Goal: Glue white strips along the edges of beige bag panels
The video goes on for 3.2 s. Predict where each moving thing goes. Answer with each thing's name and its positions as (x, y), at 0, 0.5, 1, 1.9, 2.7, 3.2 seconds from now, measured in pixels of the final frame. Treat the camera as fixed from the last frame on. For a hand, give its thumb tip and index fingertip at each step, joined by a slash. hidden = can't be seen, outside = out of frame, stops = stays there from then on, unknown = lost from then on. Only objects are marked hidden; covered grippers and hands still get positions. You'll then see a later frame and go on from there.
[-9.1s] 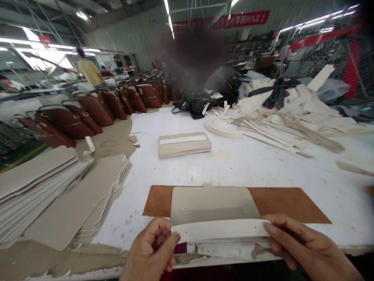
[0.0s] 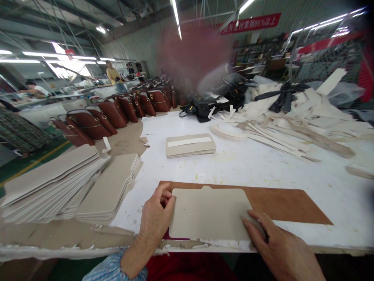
beige bag panel: (210, 213) (208, 210) (203, 209) (200, 208) (202, 210) (212, 213)
left hand: (171, 197)/(170, 187) (228, 220)/(228, 217) (224, 218)/(222, 218) (223, 227)/(221, 218) (223, 226)/(223, 222) (218, 241)/(220, 226)

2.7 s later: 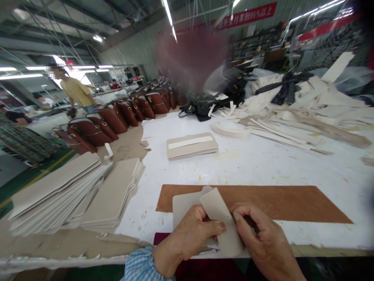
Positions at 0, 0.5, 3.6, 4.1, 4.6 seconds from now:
beige bag panel: (207, 214) (218, 217) (220, 212) stops
glue bottle with green nozzle: hidden hidden (346, 227) (337, 225) (325, 223)
left hand: (231, 231)/(230, 226) (227, 247)/(227, 230) (220, 233)/(226, 222) (222, 232)/(226, 222) (223, 234)/(227, 222)
right hand: (239, 214)/(236, 224) (272, 226)/(266, 213) (353, 222)/(331, 203) unknown

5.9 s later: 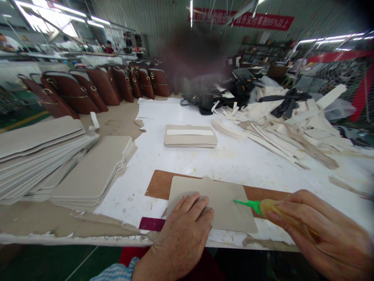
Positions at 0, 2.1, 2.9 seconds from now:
glue bottle with green nozzle: (286, 216) hidden (212, 201)
left hand: (209, 225)/(214, 214) (168, 209)/(175, 202) (170, 210)/(176, 191)

